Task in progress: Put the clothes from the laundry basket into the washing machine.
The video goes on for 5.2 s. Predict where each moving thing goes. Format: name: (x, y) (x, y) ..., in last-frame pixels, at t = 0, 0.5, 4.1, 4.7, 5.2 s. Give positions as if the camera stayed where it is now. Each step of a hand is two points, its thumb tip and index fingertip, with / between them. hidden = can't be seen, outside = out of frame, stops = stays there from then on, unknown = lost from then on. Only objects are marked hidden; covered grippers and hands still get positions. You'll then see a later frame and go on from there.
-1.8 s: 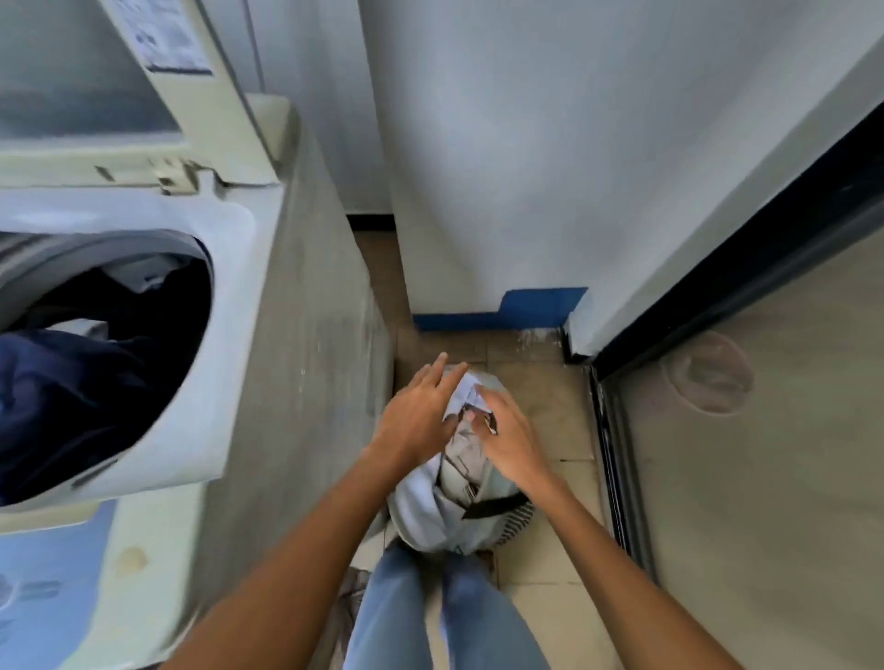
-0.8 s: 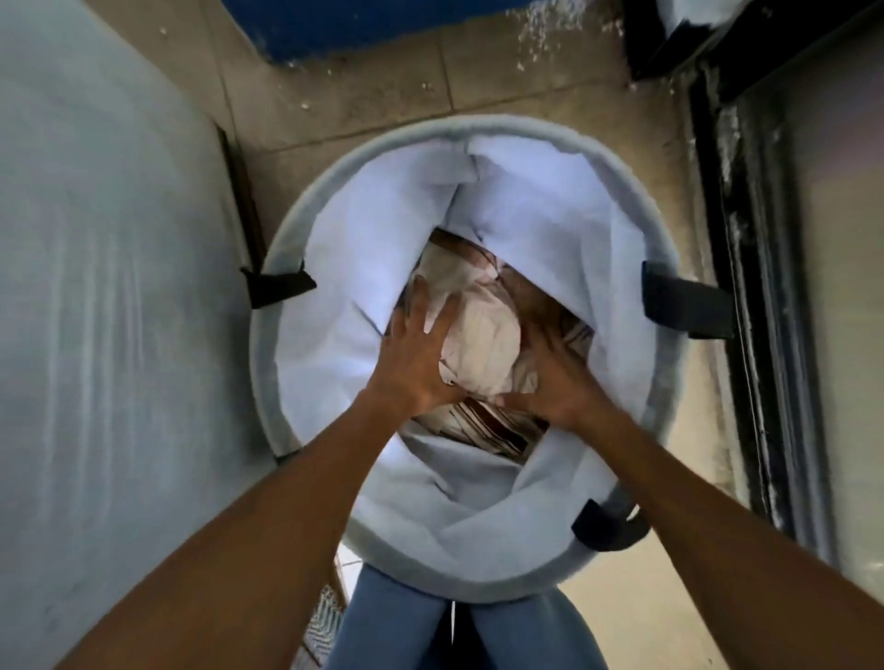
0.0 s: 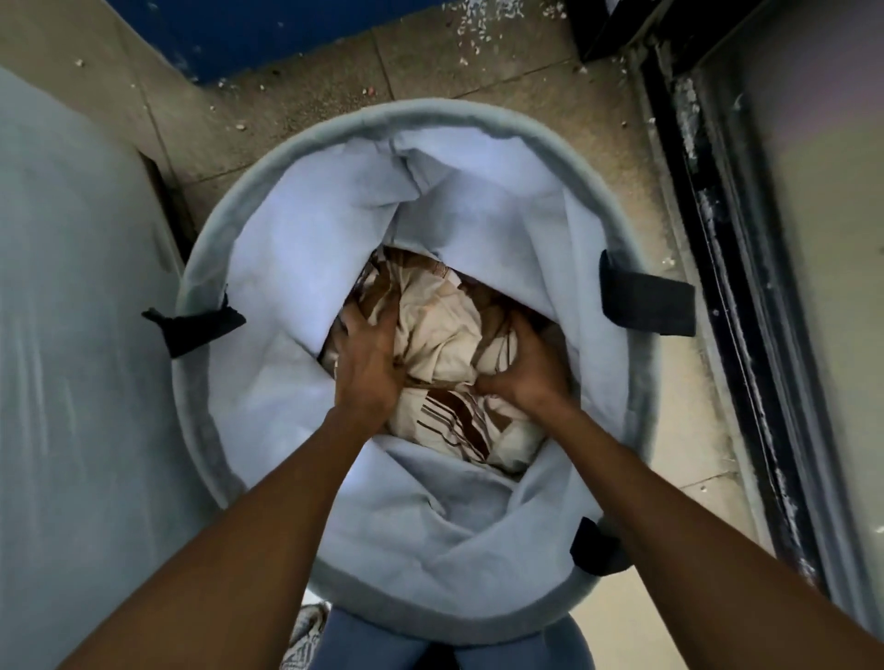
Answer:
beige and brown striped sheet: (442, 362) (441, 508) hidden hidden hidden
left hand: (398, 359)/(391, 289) (363, 411)/(350, 306) unknown
right hand: (464, 383)/(507, 304) (473, 481)/(529, 339) unknown

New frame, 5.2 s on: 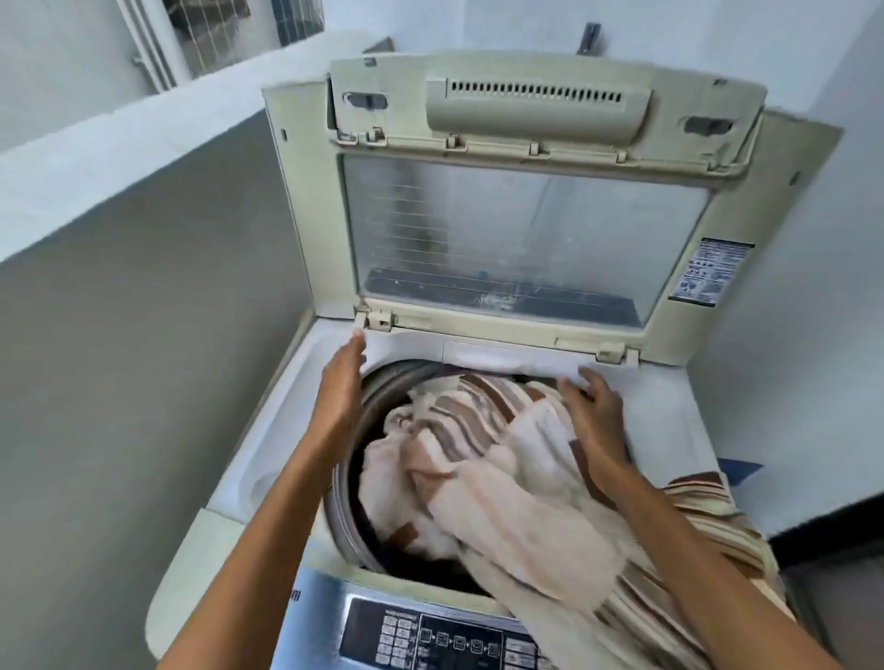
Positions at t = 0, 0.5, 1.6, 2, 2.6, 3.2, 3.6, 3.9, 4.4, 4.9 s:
beige and brown striped sheet: (518, 497) (515, 465) (622, 572) (556, 498) (464, 466) (474, 501) (489, 494) (511, 508) stops
left hand: (361, 332)/(371, 337) (462, 501)/(473, 442) (712, 652)/(705, 616) (492, 444)/(516, 432) (461, 500)/(455, 420) (443, 568)/(468, 500) (487, 536)/(492, 489) (609, 448)/(605, 414) (852, 532)/(849, 496) (686, 617)/(674, 578)
right hand: (559, 380)/(569, 372) (462, 498)/(482, 445) outside/(763, 589) (570, 449)/(566, 418) (471, 496)/(484, 424) (499, 571)/(493, 524) (522, 516)/(521, 480) (656, 470)/(656, 428) outside/(883, 561) (765, 627)/(756, 602)

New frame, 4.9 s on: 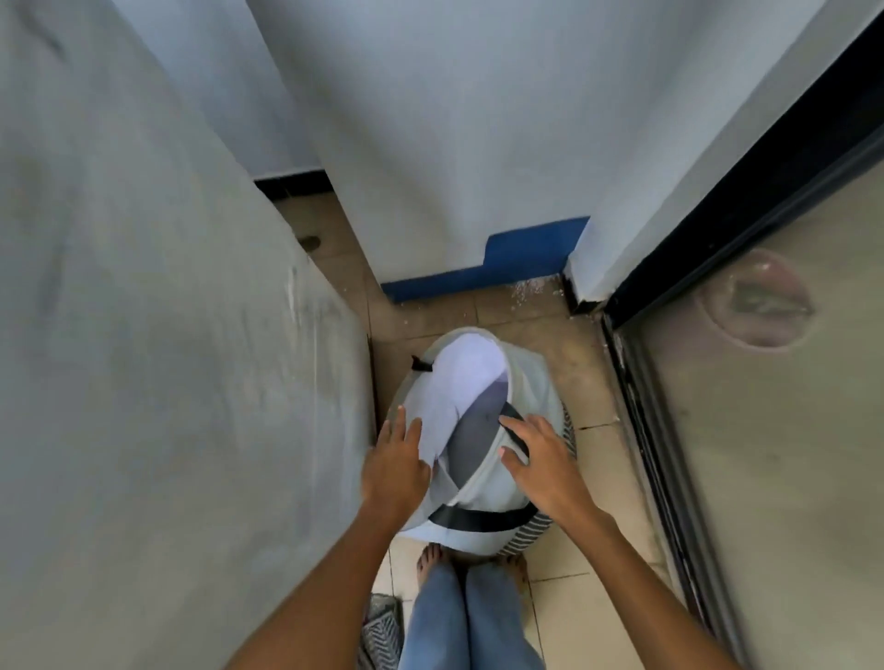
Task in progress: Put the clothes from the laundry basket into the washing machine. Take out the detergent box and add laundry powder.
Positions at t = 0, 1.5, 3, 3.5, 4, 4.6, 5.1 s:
grey fabric laundry basket: (477, 442) (458, 396) (381, 477) (381, 477) hidden hidden hidden
left hand: (422, 455)/(416, 410) (387, 403)/(378, 369) outside outside outside outside outside
right hand: (499, 443)/(501, 410) (532, 408)/(533, 363) (69, 228)/(136, 43) unknown

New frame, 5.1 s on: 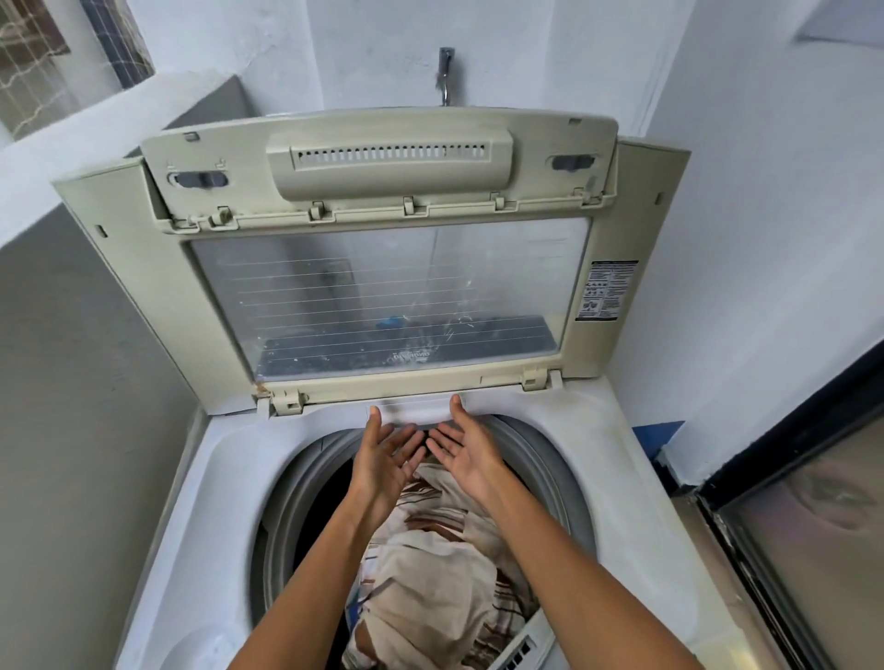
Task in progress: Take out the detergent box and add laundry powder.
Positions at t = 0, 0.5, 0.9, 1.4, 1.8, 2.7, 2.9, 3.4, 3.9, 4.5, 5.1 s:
white detergent drawer: (417, 410) (417, 410) (410, 410) (417, 414) (418, 422) (419, 429) (418, 429) (391, 434) stops
left hand: (380, 410)/(400, 423) (368, 398)/(383, 422) (374, 395)/(394, 415) (377, 393)/(404, 404) (385, 411)/(405, 421) (389, 439)/(405, 444) (387, 437)/(402, 443) (334, 471)/(349, 461) outside unknown
right hand: (446, 400)/(439, 413) (442, 398)/(436, 416) (436, 393)/(430, 404) (437, 392)/(424, 408) (437, 410)/(429, 418) (438, 440)/(435, 444) (440, 437)/(433, 442) (391, 471)/(381, 479) (103, 575)/(86, 585) unknown

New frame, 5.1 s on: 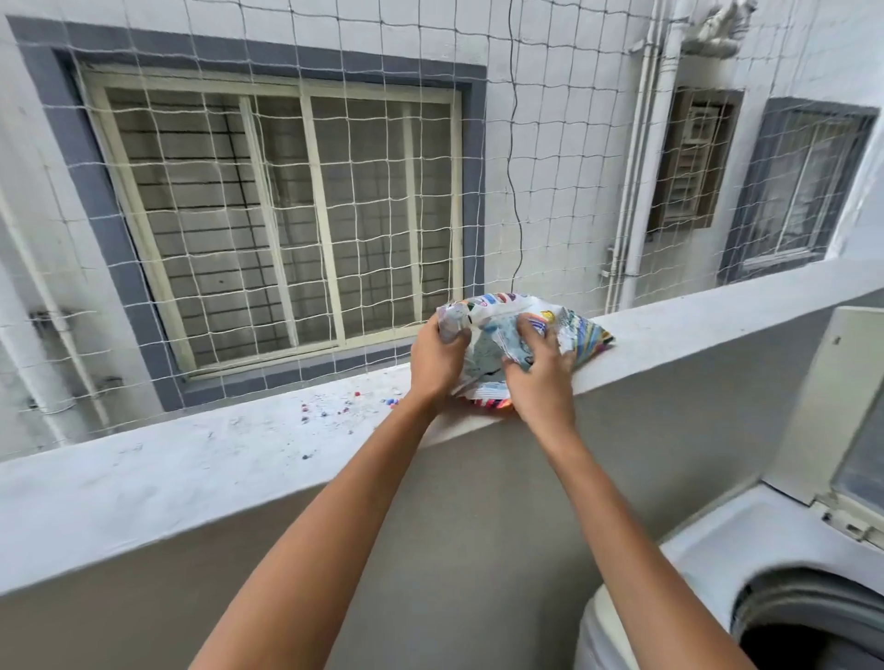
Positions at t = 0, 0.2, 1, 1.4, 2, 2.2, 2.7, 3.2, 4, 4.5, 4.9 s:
colorful laundry powder bag: (514, 345) (519, 350) (544, 361) (546, 357) (538, 358) (538, 357) (536, 356) (540, 359) (540, 352) stops
small metal spoon: hidden hidden hidden hidden hidden hidden hidden (576, 359) (589, 361) (582, 362) (641, 388)
left hand: (466, 335)/(467, 324) (451, 341)/(462, 313) (519, 373)/(530, 341) (517, 366)/(530, 340) (503, 355)/(514, 328) (504, 356)/(517, 329) (506, 355)/(514, 328) (502, 383)/(515, 362) (524, 385)/(540, 374) (504, 372)/(521, 376) (556, 376)/(591, 354)
right hand: (507, 358)/(521, 312) (529, 356)/(523, 320) (577, 350)/(593, 315) (489, 438)/(491, 393) (517, 354)/(523, 356) (506, 355)/(510, 352) (523, 345)/(522, 342) (564, 355)/(562, 351) (581, 357)/(579, 357) (627, 353)/(625, 348) (716, 383)/(712, 376)

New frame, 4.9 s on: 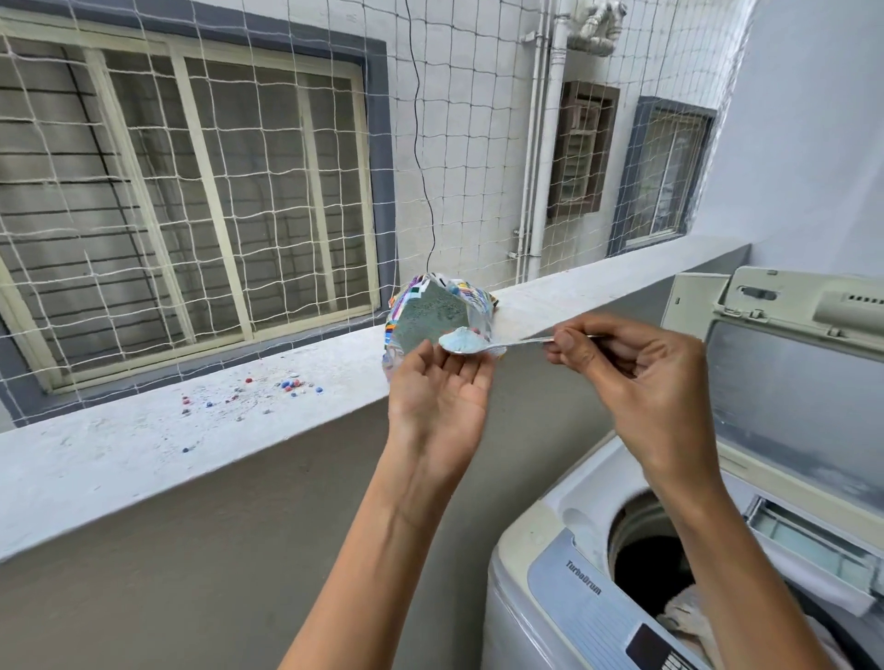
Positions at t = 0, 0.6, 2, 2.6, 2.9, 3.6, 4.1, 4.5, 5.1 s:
small metal spoon: (503, 343) (732, 373) (855, 542) (833, 547) (843, 547) (774, 477) (594, 372) (521, 334) hidden
left hand: (441, 342)/(471, 319) (622, 366)/(664, 356) (757, 529)/(797, 537) (752, 530)/(793, 538) (753, 529)/(793, 537) (692, 466)/(723, 463) (503, 377)/(535, 365) (456, 365)/(494, 352) (402, 345)/(409, 314)
right hand: (559, 332)/(556, 327) (811, 372)/(810, 363) outside outside/(883, 569) outside (826, 501)/(826, 489) (656, 374)/(653, 369) (591, 322)/(593, 324) (425, 319)/(428, 311)

